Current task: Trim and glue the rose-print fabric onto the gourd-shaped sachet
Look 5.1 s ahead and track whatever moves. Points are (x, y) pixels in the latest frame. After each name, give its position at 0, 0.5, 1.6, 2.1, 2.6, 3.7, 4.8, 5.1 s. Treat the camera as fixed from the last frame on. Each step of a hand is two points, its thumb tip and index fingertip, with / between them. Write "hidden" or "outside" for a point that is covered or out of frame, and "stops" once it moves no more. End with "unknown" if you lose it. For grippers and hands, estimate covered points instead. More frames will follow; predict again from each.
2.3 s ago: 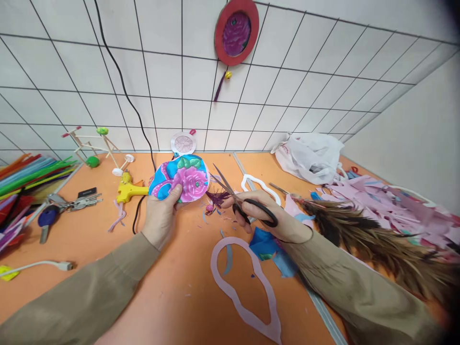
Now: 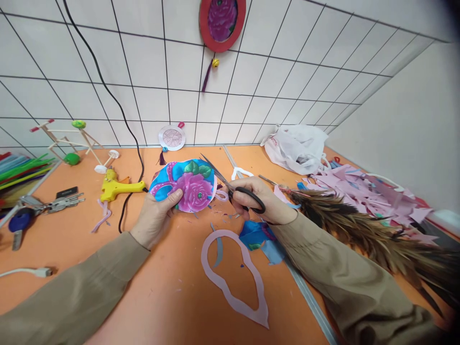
blue rose-print gourd-shaped sachet: (185, 185) (182, 183) (182, 187) (184, 189) (188, 192) (189, 193) stops
black-handled scissors: (231, 189) (234, 190) (238, 192) (242, 194) (240, 194) (240, 194) (246, 197) (248, 198)
left hand: (187, 188)/(181, 176) (184, 186)/(178, 175) (182, 188)/(178, 174) (183, 191)/(182, 177) (186, 195)/(186, 178) (186, 196)/(185, 176) (186, 199)/(186, 178) (186, 200)/(187, 179)
right hand: (226, 197)/(238, 207) (228, 198)/(227, 203) (232, 201)/(241, 208) (242, 198)/(236, 205) (242, 198)/(232, 205) (241, 198)/(233, 205) (246, 204)/(240, 208) (251, 204)/(241, 209)

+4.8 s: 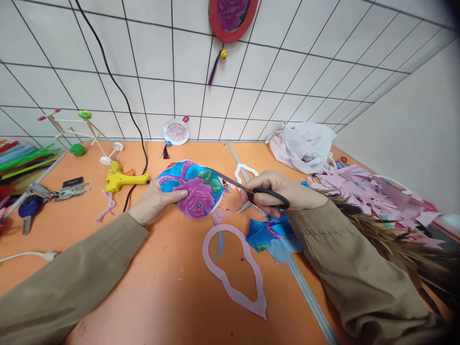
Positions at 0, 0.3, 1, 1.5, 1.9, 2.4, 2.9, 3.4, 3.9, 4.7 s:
blue rose-print gourd-shaped sachet: (192, 189) (192, 189) (196, 194) (197, 194) (197, 195) (197, 194) (197, 194) (198, 195) stops
left hand: (189, 192)/(190, 171) (190, 193)/(191, 173) (192, 199)/(195, 183) (193, 199)/(194, 182) (193, 199)/(194, 183) (192, 199)/(194, 182) (192, 199)/(194, 182) (194, 199)/(195, 184) (193, 201)/(196, 183) (193, 205)/(196, 185)
right hand: (250, 198)/(243, 203) (255, 199)/(244, 204) (255, 204)/(245, 209) (259, 201)/(244, 208) (259, 202)/(244, 209) (259, 202)/(244, 209) (253, 208)/(244, 210) (247, 208)/(240, 209) (249, 207)/(242, 209) (253, 214)/(248, 212)

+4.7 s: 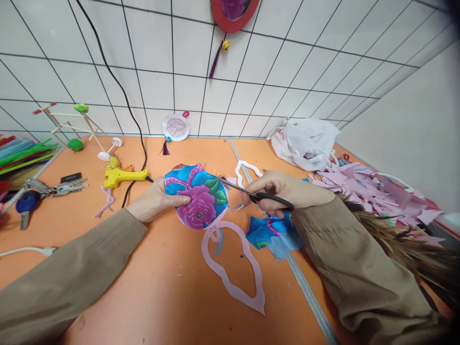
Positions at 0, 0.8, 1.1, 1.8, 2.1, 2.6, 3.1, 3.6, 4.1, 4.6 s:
blue rose-print gourd-shaped sachet: (197, 195) (197, 194) (199, 193) (205, 196) (204, 197) (204, 199) (184, 177) (171, 168) (168, 167) (167, 166)
black-handled scissors: (254, 196) (255, 195) (245, 176) (236, 173) (229, 181) (229, 183) (235, 175) (227, 187) stops
left hand: (192, 201)/(195, 182) (193, 199)/(195, 182) (195, 198)/(196, 182) (206, 200)/(204, 184) (207, 201)/(205, 180) (200, 192)/(200, 189) (182, 173)/(177, 171) (170, 165)/(162, 169) (171, 165)/(162, 170) (167, 163)/(159, 172)
right hand: (253, 210)/(249, 208) (257, 211)/(248, 207) (238, 193)/(235, 185) (226, 187)/(226, 178) (219, 199)/(222, 183) (222, 202)/(221, 189) (242, 176)/(227, 184) (233, 193)/(222, 200) stops

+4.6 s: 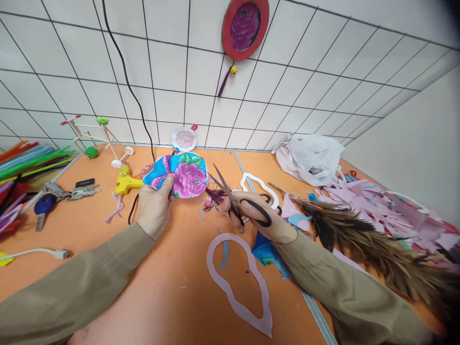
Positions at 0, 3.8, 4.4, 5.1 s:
black-handled scissors: (234, 198) (232, 195) (239, 190) (231, 198)
right hand: (241, 204)/(229, 213) (232, 200)/(225, 206) (240, 193)/(230, 199) (239, 208)/(226, 212)

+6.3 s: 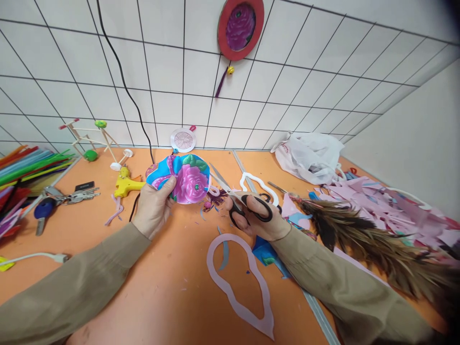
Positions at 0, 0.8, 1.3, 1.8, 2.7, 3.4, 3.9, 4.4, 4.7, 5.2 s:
blue rose-print gourd-shaped sachet: (181, 179) (184, 184) (188, 185) (200, 203) (197, 205) (196, 204) (200, 207) stops
black-handled scissors: (236, 196) (230, 200) (237, 193) (261, 204) (265, 212) (264, 211) (254, 210) (245, 210) (242, 209) (238, 208)
left hand: (180, 175)/(173, 168) (188, 181)/(179, 179) (189, 182)/(183, 180) (198, 196)/(197, 193) (199, 198)/(197, 194) (199, 200)/(197, 194) (199, 200)/(196, 197) (199, 199)/(198, 194) stops
right hand: (246, 197)/(230, 210) (234, 208)/(222, 211) (237, 198)/(228, 201) (274, 219)/(254, 218) (272, 227)/(259, 225) (268, 225)/(258, 225) (263, 222)/(246, 223) (245, 225)/(236, 220) (241, 222)/(236, 218) (234, 224)/(233, 217)

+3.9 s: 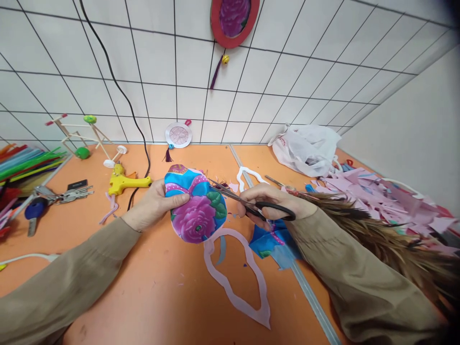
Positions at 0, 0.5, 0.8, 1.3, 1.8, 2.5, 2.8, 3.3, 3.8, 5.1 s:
blue rose-print gourd-shaped sachet: (195, 203) (196, 202) (197, 203) (195, 203) (195, 202) (195, 201) (193, 201) (193, 201) (192, 202) (195, 214)
black-handled scissors: (250, 204) (241, 205) (237, 204) (234, 203) (233, 203) (234, 203) (235, 204) (240, 201) (243, 202) (239, 208)
left hand: (193, 196)/(192, 193) (194, 194)/(193, 189) (195, 194)/(192, 191) (193, 194)/(192, 189) (194, 193)/(191, 191) (193, 193)/(190, 189) (193, 194)/(193, 189) (192, 195)/(190, 191) (193, 197)/(190, 193) (196, 211)/(196, 203)
right hand: (259, 216)/(242, 217) (241, 220)/(232, 214) (236, 217)/(232, 213) (230, 218)/(229, 212) (231, 219)/(228, 212) (232, 218)/(229, 213) (232, 220)/(230, 214) (240, 214)/(235, 213) (243, 216)/(237, 214) (239, 220)/(231, 218)

